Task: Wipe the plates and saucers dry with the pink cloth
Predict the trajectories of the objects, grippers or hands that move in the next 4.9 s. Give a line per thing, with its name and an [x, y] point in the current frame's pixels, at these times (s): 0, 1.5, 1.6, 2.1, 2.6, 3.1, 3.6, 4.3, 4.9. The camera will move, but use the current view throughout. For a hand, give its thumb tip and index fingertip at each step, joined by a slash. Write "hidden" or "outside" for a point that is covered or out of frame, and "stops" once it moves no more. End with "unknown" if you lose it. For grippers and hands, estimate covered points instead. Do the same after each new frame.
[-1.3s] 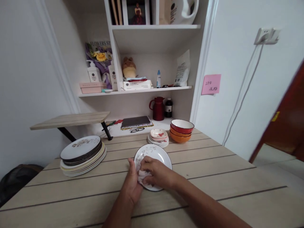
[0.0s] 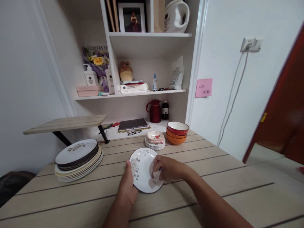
pale pink cloth: [156, 173] [136, 161] [136, 173] [150, 161] [138, 175] [151, 156] [142, 181] [140, 156] [157, 169]
right hand: [161, 178]/[152, 177] [140, 174]/[131, 164] [142, 185]/[133, 178] [153, 161]/[151, 160] [143, 191]/[136, 185] [153, 160]/[150, 157] [148, 194]/[142, 187] [145, 167]/[137, 164] [159, 173]/[154, 169]

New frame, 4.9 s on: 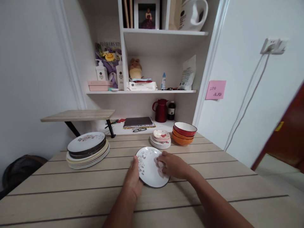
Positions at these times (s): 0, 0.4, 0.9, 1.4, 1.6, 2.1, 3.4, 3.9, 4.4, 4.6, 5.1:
white floral plate with dark rim: [152, 167] [152, 166] [149, 164] [154, 166] [149, 164] [153, 168] [153, 167] [155, 172] [156, 175] [157, 175] [154, 171]
pale pink cloth: [161, 166] [142, 160] [151, 174] [153, 149] [156, 170] [147, 151] [141, 170] [158, 163] [146, 152] [156, 154] [157, 153]
right hand: [164, 170]/[159, 166] [145, 166]/[139, 159] [155, 181]/[149, 176] [154, 157]/[151, 151] [159, 174]/[155, 169] [149, 157]/[145, 151] [146, 180]/[140, 175] [161, 167]/[157, 163] [148, 162]/[143, 157] [157, 159]/[154, 154] [159, 161]/[156, 154]

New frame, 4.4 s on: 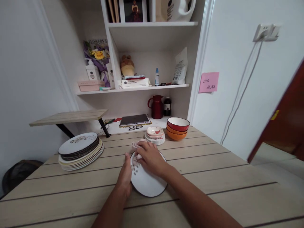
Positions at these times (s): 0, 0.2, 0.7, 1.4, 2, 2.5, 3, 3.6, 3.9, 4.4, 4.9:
white floral plate with dark rim: [149, 172] [149, 172] [146, 169] [139, 162] [143, 166] [147, 176] [154, 167] [155, 168] [141, 152] [147, 162] [150, 163]
pale pink cloth: [138, 150] [149, 151] [149, 151] [143, 155] [141, 153] [154, 148] [161, 144] [161, 144] [170, 136] [154, 139] [127, 162]
left hand: [131, 154]/[141, 155] [132, 154]/[141, 156] [129, 155]/[140, 155] [124, 155]/[134, 153] [134, 157]/[136, 155] [137, 159]/[141, 157] [137, 169]/[148, 153] [148, 178]/[161, 166] [147, 165]/[143, 162] [147, 166]/[143, 155] [147, 172]/[143, 157]
right hand: [140, 160]/[135, 155] [150, 156]/[147, 152] [151, 158]/[149, 152] [147, 166]/[140, 157] [144, 160]/[138, 153] [153, 157]/[150, 143] [162, 152]/[159, 142] [160, 151]/[157, 144] [170, 132]/[169, 128] [150, 144]/[150, 137] [128, 174]/[125, 178]

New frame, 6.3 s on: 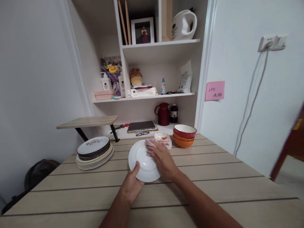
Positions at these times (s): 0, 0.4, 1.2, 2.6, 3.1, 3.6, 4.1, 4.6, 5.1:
white floral plate with dark rim: [145, 160] [158, 174] [156, 169] [150, 173] [154, 174] [151, 173] [153, 174] [151, 171] [150, 172]
pale pink cloth: [151, 144] [152, 149] [164, 146] hidden [175, 142] [148, 159] [146, 161] [149, 184] [157, 165]
left hand: [140, 161]/[144, 154] [152, 174]/[155, 167] [154, 177]/[154, 165] [143, 169]/[147, 166] [146, 171]/[148, 166] [145, 169]/[148, 164] [144, 166]/[148, 162] [138, 163]/[147, 161] [133, 164]/[148, 160]
right hand: [152, 154]/[146, 148] [153, 156]/[146, 155] [165, 144]/[159, 143] unknown

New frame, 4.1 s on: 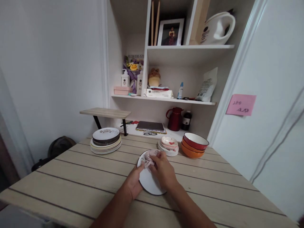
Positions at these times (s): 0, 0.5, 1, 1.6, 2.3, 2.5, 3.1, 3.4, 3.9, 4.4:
pale pink cloth: [150, 159] [150, 181] [160, 166] [152, 157] [149, 157] [157, 159] [143, 172] [162, 176] [142, 171] [159, 166]
left hand: [148, 163]/[152, 161] [142, 159]/[151, 159] [138, 158]/[152, 159] [138, 158]/[153, 160] [137, 158]/[153, 160] [137, 158]/[153, 159] [134, 158]/[151, 158] [138, 158]/[150, 158] [138, 158]/[153, 159] [141, 159]/[153, 159]
right hand: [152, 166]/[149, 158] [157, 187]/[149, 178] [168, 172]/[162, 166] [158, 163]/[152, 156] [151, 164]/[148, 156] [159, 162]/[158, 156] [154, 184]/[142, 178] [168, 174]/[163, 175] [146, 172]/[141, 167] [165, 166]/[160, 164]

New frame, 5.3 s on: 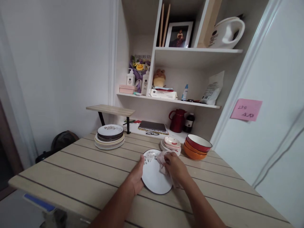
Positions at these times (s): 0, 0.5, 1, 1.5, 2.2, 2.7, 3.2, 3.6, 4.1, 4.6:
pale pink cloth: [162, 161] [148, 168] [162, 164] [148, 170] [155, 157] [149, 169] [158, 159] [148, 165] [160, 160] [149, 166]
right hand: [166, 164]/[164, 163] [151, 182]/[146, 174] [165, 164]/[164, 164] [150, 186]/[146, 175] [156, 165]/[153, 159] [159, 181]/[149, 176] [160, 163]/[158, 160] [154, 174]/[146, 170] [164, 165]/[160, 161] [158, 176]/[149, 172]

